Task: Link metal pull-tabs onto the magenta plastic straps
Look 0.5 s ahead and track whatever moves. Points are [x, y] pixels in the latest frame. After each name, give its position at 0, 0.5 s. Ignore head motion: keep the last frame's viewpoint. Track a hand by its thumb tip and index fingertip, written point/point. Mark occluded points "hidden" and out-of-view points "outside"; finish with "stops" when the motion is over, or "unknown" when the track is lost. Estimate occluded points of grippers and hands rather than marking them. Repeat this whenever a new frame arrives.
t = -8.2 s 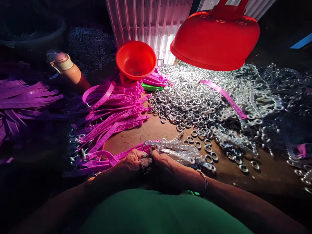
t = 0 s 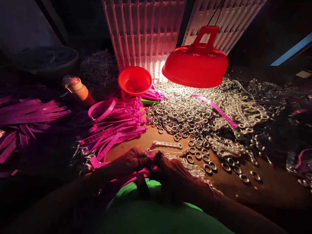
bunch of magenta straps with metal pull-tabs: [144, 162] [137, 160]
left hand: [154, 159]/[147, 170] [154, 170]/[151, 184]

